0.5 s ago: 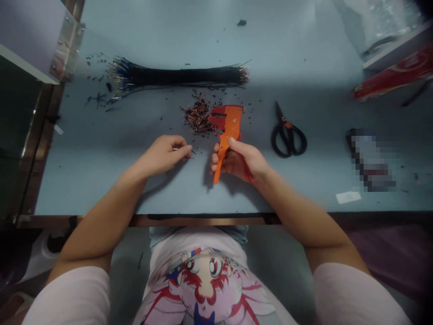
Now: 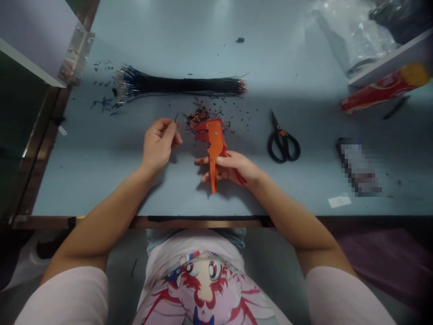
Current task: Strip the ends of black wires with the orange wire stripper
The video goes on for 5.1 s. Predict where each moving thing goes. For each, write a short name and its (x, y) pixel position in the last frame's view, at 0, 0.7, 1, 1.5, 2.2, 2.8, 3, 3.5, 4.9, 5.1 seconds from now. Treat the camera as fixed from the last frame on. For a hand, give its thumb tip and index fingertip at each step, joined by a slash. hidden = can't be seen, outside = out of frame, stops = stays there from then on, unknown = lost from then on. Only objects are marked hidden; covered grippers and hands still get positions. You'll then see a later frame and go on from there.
orange wire stripper: (216, 148) (224, 147) (221, 150) (221, 151) (222, 154) (222, 155) (222, 155) (222, 156) (225, 146) (224, 148)
short black wire piece: (174, 124) (182, 136) (184, 138) (188, 140) (187, 141) (188, 143) (188, 143) (189, 143) (171, 129) (178, 135)
left hand: (177, 121)/(178, 127) (184, 135)/(186, 135) (185, 139)/(187, 138) (188, 142)/(191, 142) (186, 143)/(185, 145) (187, 145)/(190, 145) (187, 145)/(190, 144) (187, 146)/(191, 144) (176, 129)/(177, 130) (182, 135)/(183, 135)
right hand: (213, 160)/(205, 159) (214, 167)/(209, 162) (213, 173)/(208, 167) (214, 174)/(208, 170) (216, 170)/(209, 174) (216, 171)/(211, 176) (216, 170)/(212, 177) (212, 172)/(217, 184) (219, 159)/(215, 166) (217, 161)/(212, 168)

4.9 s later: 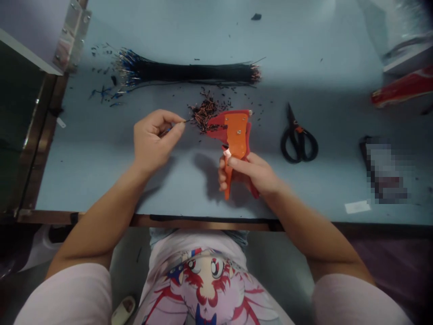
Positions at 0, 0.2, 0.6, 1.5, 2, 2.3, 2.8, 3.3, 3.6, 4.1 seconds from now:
orange wire stripper: (236, 145) (235, 148) (230, 153) (231, 152) (265, 125) (249, 137) (236, 146) (231, 153) stops
short black wire piece: (176, 125) (183, 132) (194, 138) (194, 140) (161, 120) (184, 178) (185, 129) (196, 137) stops
left hand: (181, 124)/(182, 126) (188, 131)/(189, 132) (194, 140)/(196, 139) (195, 141)/(197, 143) (170, 121)/(172, 124) (188, 183)/(184, 189) (188, 132)/(191, 131) (196, 139)/(199, 140) (195, 141)/(199, 141) (195, 142)/(198, 146)
right hand: (228, 160)/(223, 167) (226, 163)/(220, 169) (223, 170)/(216, 175) (220, 165)/(231, 183) (253, 131)/(249, 148) (236, 150)/(232, 158) (225, 163)/(222, 165) (221, 172)/(219, 175) (220, 171)/(220, 179) (217, 172)/(224, 187)

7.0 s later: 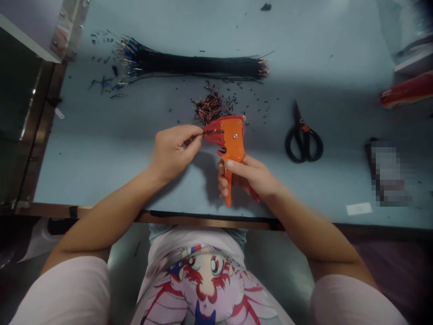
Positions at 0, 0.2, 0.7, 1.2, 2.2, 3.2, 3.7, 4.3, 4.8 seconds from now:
orange wire stripper: (234, 149) (234, 150) (233, 148) (262, 128) (236, 143) (238, 145) (235, 148) (236, 149) (241, 140)
short black wire piece: (200, 135) (200, 135) (200, 135) (188, 125) (197, 129) (197, 127) (201, 133) (200, 135) (181, 126)
left hand: (198, 137)/(203, 137) (199, 137)/(203, 137) (199, 138)/(203, 140) (194, 125)/(196, 126) (202, 131)/(199, 132) (198, 129)/(201, 129) (200, 135)/(204, 134) (199, 136)/(202, 139) (186, 124)/(189, 128)
right hand: (224, 163)/(223, 173) (224, 162)/(224, 175) (223, 157)/(233, 173) (253, 129)/(247, 145) (230, 157)/(223, 162) (231, 162)/(222, 166) (228, 164)/(220, 171) (227, 165)/(224, 173) (235, 152)/(227, 157)

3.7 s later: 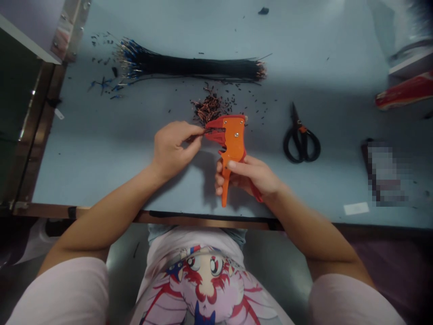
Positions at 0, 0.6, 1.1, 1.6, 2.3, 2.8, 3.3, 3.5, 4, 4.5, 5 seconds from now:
orange wire stripper: (234, 148) (234, 149) (240, 140) (222, 156) (222, 153) (238, 143) (233, 150) (234, 150) (234, 151) (233, 151) (244, 137)
short black wire piece: (200, 134) (199, 135) (181, 126) (177, 122) (181, 126) (193, 125) (198, 131) (200, 134) (200, 136) (199, 136) (190, 128)
left hand: (199, 135)/(203, 135) (198, 137)/(201, 139) (185, 125)/(189, 128) (182, 118)/(184, 123) (187, 122)/(188, 127) (193, 127)/(197, 127) (199, 132)/(203, 134) (200, 137)/(201, 139) (199, 137)/(201, 141) (198, 136)/(199, 140) (192, 128)/(194, 131)
right hand: (227, 164)/(219, 171) (225, 165)/(223, 173) (234, 152)/(225, 157) (222, 168)/(215, 171) (223, 166)/(215, 165) (228, 170)/(219, 155) (225, 180)/(219, 166) (225, 178)/(218, 167) (224, 173)/(218, 172) (220, 169)/(223, 176) (237, 144)/(239, 158)

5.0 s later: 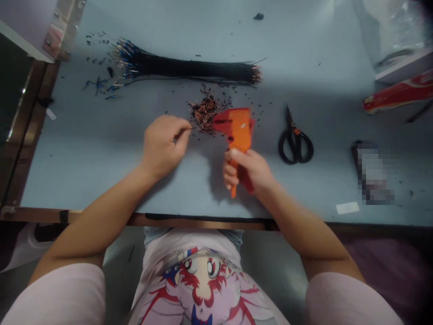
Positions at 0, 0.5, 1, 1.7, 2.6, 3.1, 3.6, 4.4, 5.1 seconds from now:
orange wire stripper: (240, 139) (236, 142) (233, 145) (234, 150) (237, 151) (235, 151) (248, 133) (255, 130) (254, 135)
short black wire piece: (187, 130) (185, 123) (198, 131) (208, 148) (212, 153) (211, 153) (191, 131) (180, 128) (155, 111)
left hand: (189, 129)/(191, 133) (193, 123)/(193, 125) (203, 134)/(203, 131) (213, 149)/(213, 150) (218, 155)/(220, 152) (217, 156)/(220, 151) (196, 133)/(197, 131) (191, 130)/(190, 136) (161, 111)/(162, 110)
right hand: (233, 147)/(236, 159) (229, 158)/(222, 158) (231, 160)/(221, 161) (232, 173)/(220, 169) (234, 164)/(228, 174) (231, 161)/(232, 178) (242, 134)/(236, 145) (245, 144)/(237, 140) (245, 140)/(240, 137)

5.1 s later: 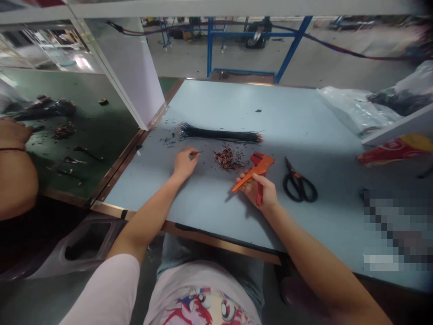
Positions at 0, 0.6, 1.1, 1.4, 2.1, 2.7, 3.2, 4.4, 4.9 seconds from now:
long black wire: hidden hidden hidden (207, 148) (217, 140) (206, 139) (183, 168) (181, 175) (167, 168)
left hand: (198, 154)/(199, 154) (179, 150)/(177, 148) (198, 149)/(196, 138) (198, 149)/(195, 147) (208, 144)/(206, 147) (197, 140)/(199, 139) (174, 168)/(174, 166) (219, 150)/(218, 151) (201, 148)/(199, 147)

